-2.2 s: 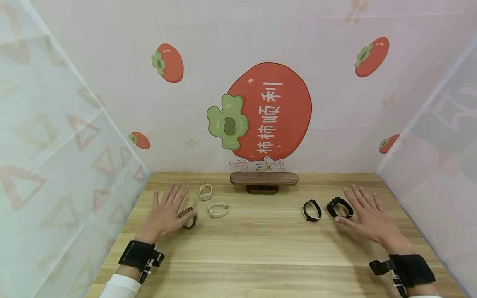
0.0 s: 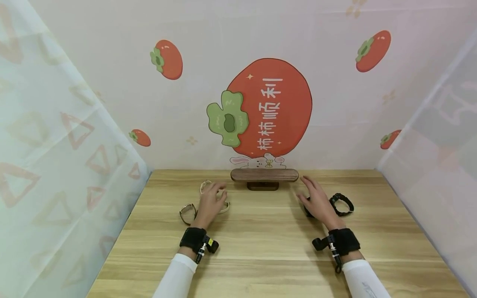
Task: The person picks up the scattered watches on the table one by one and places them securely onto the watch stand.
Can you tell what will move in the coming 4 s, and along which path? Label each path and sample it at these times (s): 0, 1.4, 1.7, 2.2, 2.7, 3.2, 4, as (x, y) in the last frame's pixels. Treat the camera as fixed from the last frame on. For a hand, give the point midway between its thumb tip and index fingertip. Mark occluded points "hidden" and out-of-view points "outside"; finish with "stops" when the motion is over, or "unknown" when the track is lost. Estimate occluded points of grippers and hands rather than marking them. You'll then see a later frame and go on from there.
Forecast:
wooden watch stand: (265, 177) (264, 178) (264, 179) (264, 183) (263, 189) (262, 194) (263, 196)
left hand: (223, 189) (233, 178) (232, 179) (231, 184) (230, 190) (229, 195) (228, 196)
right hand: (297, 186) (292, 177) (292, 178) (292, 183) (292, 189) (293, 194) (293, 196)

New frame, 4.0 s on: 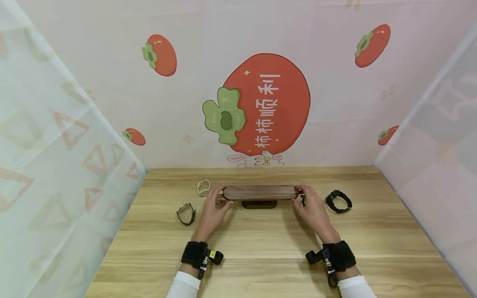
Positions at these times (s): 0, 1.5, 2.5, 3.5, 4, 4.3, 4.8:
chunky black digital watch: (339, 201) (336, 198) (326, 200) (310, 207) (298, 211) (289, 213) (276, 215)
left hand: (226, 195) (223, 208) (242, 213) (289, 213) (284, 212) (278, 215) (266, 215)
right hand: (292, 194) (332, 196) (322, 199) (308, 207) (293, 211) (285, 212) (274, 215)

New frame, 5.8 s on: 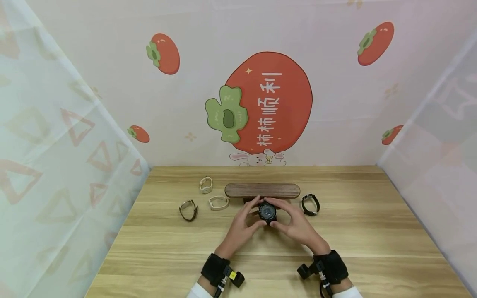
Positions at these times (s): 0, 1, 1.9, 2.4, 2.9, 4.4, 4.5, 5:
left hand: (259, 210) (256, 215) (253, 211) (255, 211) (258, 212) (231, 189) stops

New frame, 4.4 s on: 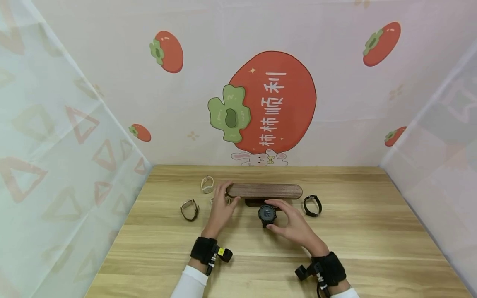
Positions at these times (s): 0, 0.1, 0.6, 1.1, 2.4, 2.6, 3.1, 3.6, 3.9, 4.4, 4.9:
chunky black digital watch: (268, 215) (267, 215) (271, 212) (283, 209) (308, 202) (309, 201) (306, 196) (302, 194) (300, 193) (295, 192) (290, 191)
right hand: (263, 215) (263, 215) (268, 213) (280, 210) (304, 203) (306, 200) (304, 195) (300, 193) (298, 193) (293, 192) (288, 191)

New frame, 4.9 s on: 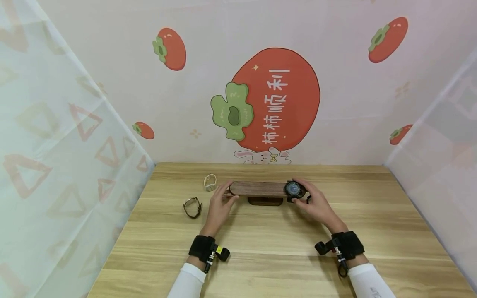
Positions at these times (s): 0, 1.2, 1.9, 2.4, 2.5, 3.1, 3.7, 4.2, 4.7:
chunky black digital watch: (293, 190) (281, 189) (274, 188) stops
left hand: (232, 189) (232, 190) (232, 190) (232, 189) (233, 189) (232, 190) (230, 195) (238, 200) (248, 205)
right hand: (291, 190) (278, 189) (271, 189) (270, 189) (271, 189) (273, 189) (297, 189) (308, 190) (310, 197)

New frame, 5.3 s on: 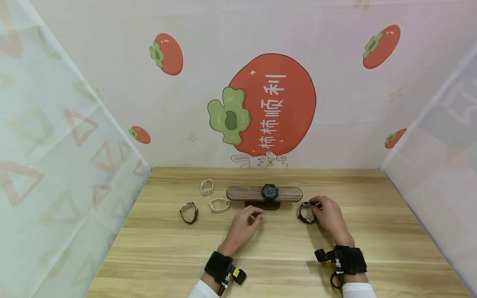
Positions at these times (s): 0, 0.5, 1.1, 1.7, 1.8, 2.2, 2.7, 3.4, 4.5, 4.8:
slim black analog watch: (308, 213) (303, 216) (294, 221) (282, 225) (281, 224) (275, 224) (268, 216) (266, 213) stops
left hand: (260, 216) (272, 216) (276, 211) (277, 214) (276, 215) (269, 214) (262, 212) stops
right hand: (309, 206) (307, 208) (297, 213) (283, 216) (281, 216) (274, 216) (269, 209) stops

